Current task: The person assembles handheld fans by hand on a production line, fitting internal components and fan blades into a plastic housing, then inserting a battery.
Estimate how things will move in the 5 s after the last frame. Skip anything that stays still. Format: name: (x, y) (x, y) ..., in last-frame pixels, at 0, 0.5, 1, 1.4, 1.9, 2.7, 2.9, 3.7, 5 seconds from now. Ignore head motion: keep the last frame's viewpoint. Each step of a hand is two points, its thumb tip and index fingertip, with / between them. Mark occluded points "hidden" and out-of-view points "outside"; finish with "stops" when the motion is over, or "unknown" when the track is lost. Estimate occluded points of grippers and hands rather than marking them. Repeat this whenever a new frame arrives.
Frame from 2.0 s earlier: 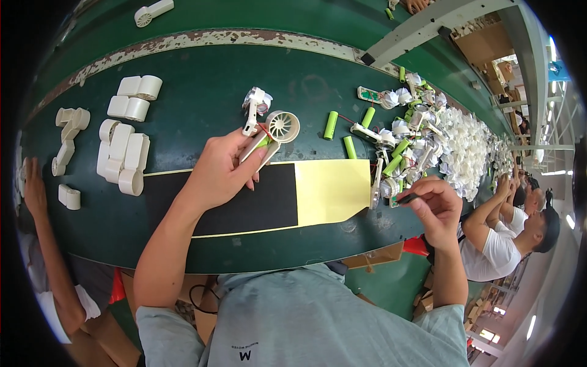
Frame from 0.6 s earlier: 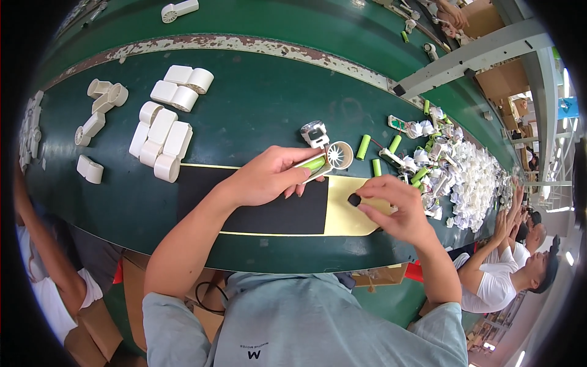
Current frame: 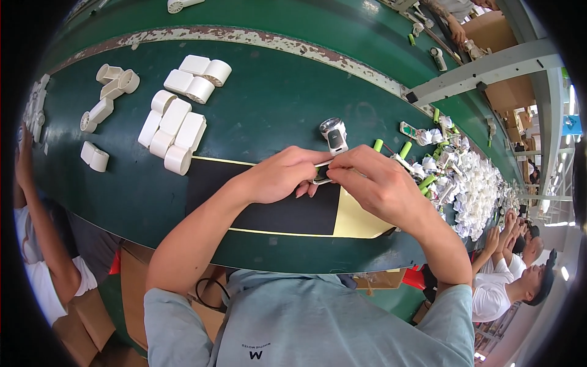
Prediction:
white fan housing: (323, 172) (328, 168) (370, 185) (346, 178) (335, 171) (349, 172) (353, 171) (376, 168) (355, 188)
fan cover with circuit board and battery: (335, 137) (332, 136) (352, 149) (360, 156) (334, 154) (343, 157) (342, 158) (354, 171) (345, 179)
black foam pad: (322, 172) (321, 171) (336, 184) (329, 174) hidden hidden hidden hidden hidden
left hand: (313, 170)/(343, 156) (317, 175)/(344, 162) (326, 192)/(358, 176) (339, 192)/(334, 177) (344, 174)/(328, 137) (346, 180)/(341, 161) (344, 180)/(340, 157) (342, 185)/(351, 158) (336, 154)/(335, 190)
right hand: (350, 181)/(340, 173) (341, 179)/(334, 171) (381, 168)/(349, 158) (382, 165)/(382, 146) (361, 166)/(359, 143) (372, 169)/(370, 147) (372, 172)/(369, 149) (395, 158)/(377, 141) (378, 173)/(374, 148)

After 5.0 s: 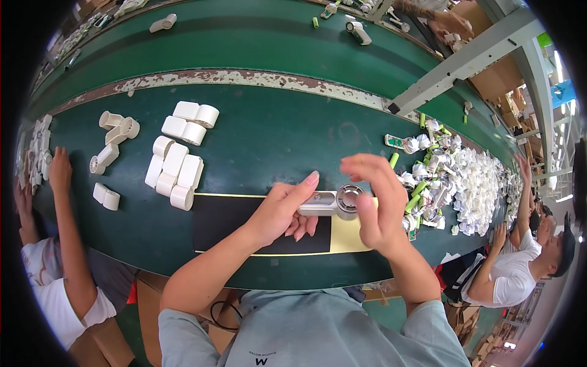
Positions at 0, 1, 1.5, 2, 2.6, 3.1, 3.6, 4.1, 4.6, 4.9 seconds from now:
white fan housing: (328, 209) (366, 218) (328, 138) (304, 9) stops
fan cover with circuit board and battery: (330, 199) (325, 169) (322, 155) hidden hidden hidden hidden hidden hidden hidden
white fan housing: (196, 114) (196, 114) (196, 114) (196, 114) (263, 143) (321, 203) (315, 185) (330, 185) (331, 186) (335, 195)
fan cover with circuit board and battery: (400, 143) (400, 143) (400, 143) (400, 143) (410, 134) (338, 184) (345, 166) (362, 164) (369, 163) (362, 169)
left hand: (317, 178)/(324, 210) (342, 237)/(336, 205) (299, 171)/(282, 137) (210, 136)/(203, 101) (278, 154)/(262, 125) (312, 173)/(336, 176) (318, 188)/(314, 151) (331, 208)/(330, 174) (300, 174)/(324, 169) (315, 196)/(331, 188)
right hand: (354, 191)/(349, 168) (371, 186)/(353, 194) (332, 147)/(328, 129) (405, 149)/(402, 135) (412, 146)/(418, 132) (346, 194)/(342, 162) (365, 189)/(361, 138) (375, 184)/(375, 146) (382, 180)/(380, 145) (379, 180)/(375, 145)

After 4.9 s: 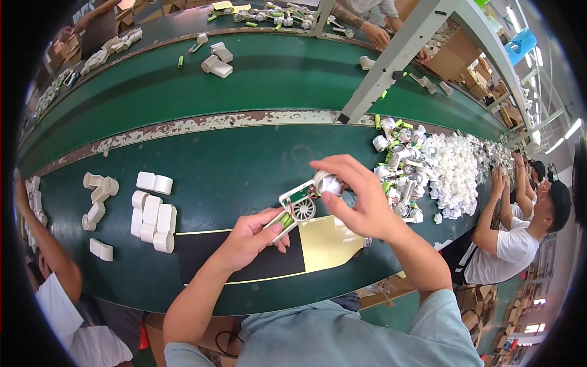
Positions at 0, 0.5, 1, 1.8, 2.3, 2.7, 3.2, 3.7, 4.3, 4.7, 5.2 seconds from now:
white fan housing: (293, 217) (286, 209) (292, 213) (279, 221) (273, 227) (273, 225) (273, 224) (276, 225) (291, 228) (283, 227) (283, 224)
fan cover with circuit board and battery: (308, 190) (279, 190) (283, 192) (281, 195) (275, 193) (276, 189) (276, 186) (290, 190) (281, 206) stops
black foam pad: (397, 75) (397, 75) (397, 76) (288, 223) (282, 226) (282, 223) (279, 223) (283, 227) (289, 234) (288, 230) (287, 226)
left hand: (278, 221)/(294, 211) (278, 217)/(288, 204) (283, 220)/(291, 206) (284, 226)/(296, 204) (282, 228)/(298, 212) (281, 226)/(299, 211) (279, 224)/(296, 217) (279, 224)/(294, 213) (289, 239)/(299, 216) (288, 234)/(298, 220) (288, 230)/(300, 217)
right hand: (330, 195)/(319, 164) (387, 84)/(406, 72) (394, 81)/(406, 73) (303, 231)/(298, 215) (298, 228)/(293, 220) (299, 223)/(295, 220) (304, 222)/(304, 221) (304, 230)/(289, 227) (305, 190)/(284, 194) (312, 188)/(297, 183) (320, 198)/(312, 180)

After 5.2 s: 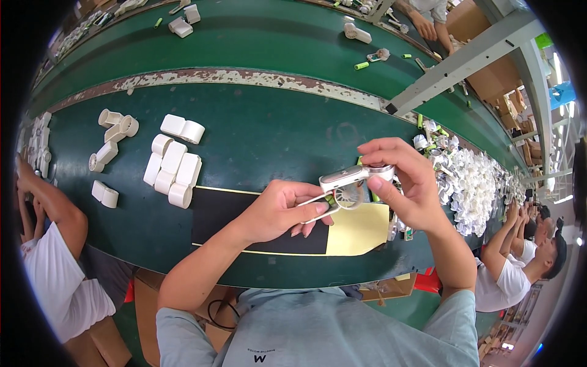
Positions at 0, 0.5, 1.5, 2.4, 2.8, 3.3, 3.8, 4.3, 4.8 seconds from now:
white fan housing: (332, 200) (318, 206) (325, 202) (326, 203) (325, 206) (319, 205) (323, 203) (332, 180) (338, 200)
fan cover with circuit board and battery: (356, 175) (333, 187) (321, 184) (333, 185) (335, 186) (333, 186) (334, 186) (331, 183) (332, 195)
left hand: (325, 207)/(336, 196) (333, 215)/(328, 190) (330, 196)/(322, 186) (335, 207)/(325, 183) (334, 207)/(329, 187) (336, 207)/(332, 186) (334, 206)/(332, 184) (324, 190)/(326, 170) (338, 222)/(331, 194)
right hand: (372, 181)/(367, 161) (346, 197)/(343, 174) (336, 179)/(329, 162) (355, 189)/(347, 174) (356, 197)/(350, 183) (355, 196)/(349, 184) (356, 198)/(348, 187) (356, 185)/(351, 155) (359, 169)/(342, 183)

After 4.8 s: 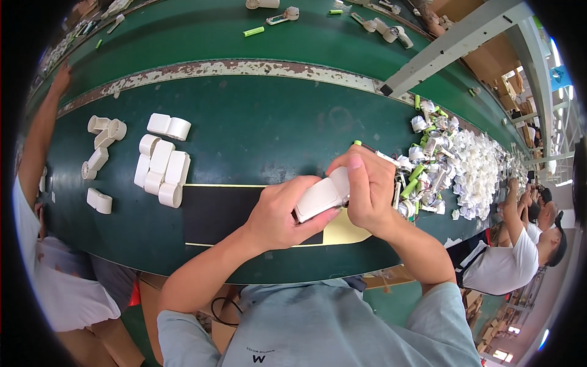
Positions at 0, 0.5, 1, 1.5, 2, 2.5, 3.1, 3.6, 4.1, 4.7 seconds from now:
white fan housing: (328, 193) (323, 193) (326, 74) (314, 18) stops
fan cover with circuit board and battery: (325, 185) (327, 198) (326, 71) hidden hidden hidden hidden hidden hidden hidden
white fan housing: (169, 127) (169, 127) (169, 127) (176, 127) (236, 150) (279, 168) (310, 189) (299, 178) (300, 179) (300, 197)
fan cover with circuit board and battery: (283, 16) (283, 16) (283, 16) (283, 16) (251, 2) (390, 130) (395, 192) (337, 161) (329, 153) hidden
black foam pad: (386, 90) (386, 90) (386, 90) (386, 90) (386, 90) (386, 90) (386, 90) hidden hidden (304, 195)
left hand: (335, 214)/(326, 184) (321, 207)/(320, 182) (286, 153)/(268, 116) (193, 141)/(179, 113) (213, 118)/(246, 138) (266, 135)/(299, 143) (313, 189)/(322, 164) (303, 175)/(310, 153) (294, 192)/(304, 158) (300, 202)/(318, 169)
right hand: (352, 156)/(336, 172) (354, 161)/(329, 162) (348, 61)/(340, 68) (273, 33)/(273, 25) (245, 39)/(249, 27) (371, 149)/(372, 88) (374, 176)/(380, 148) (391, 95)/(390, 92) (335, 183)/(326, 172) (316, 188)/(311, 181)

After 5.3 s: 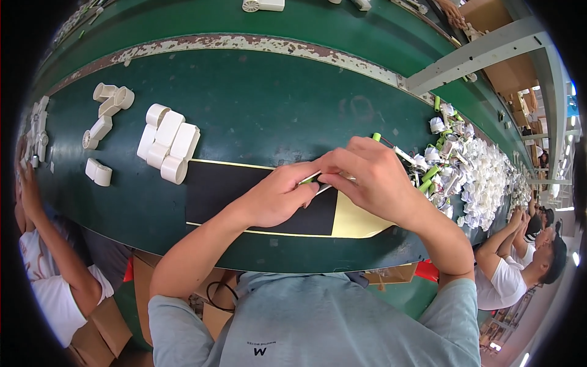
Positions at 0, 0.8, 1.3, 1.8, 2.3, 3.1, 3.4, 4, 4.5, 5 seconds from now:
white fan housing: (316, 183) (328, 163) (333, 167) (332, 188) (328, 181) (323, 178) (320, 164) (324, 180) (325, 170) (329, 164)
fan cover with circuit board and battery: hidden (346, 185) (345, 191) (339, 173) (332, 165) (331, 162) (327, 159) (337, 171) (344, 182) (343, 174)
left hand: (315, 190)/(335, 157) (308, 164)/(330, 142) (307, 165)/(333, 149) (335, 198)/(339, 175) (333, 188)/(331, 171) (323, 175)/(323, 158) (316, 165)/(326, 146) (335, 197)/(329, 173) (321, 189)/(319, 164) (319, 174)/(323, 168)
right hand: (330, 180)/(330, 173) (358, 196)/(369, 160) (312, 205)/(333, 167) (366, 180)/(360, 153) (360, 180)/(350, 157) (356, 178)/(344, 157) (351, 179)/(339, 152) (344, 141)/(338, 161) (375, 121)/(334, 150) (388, 131)/(342, 138)

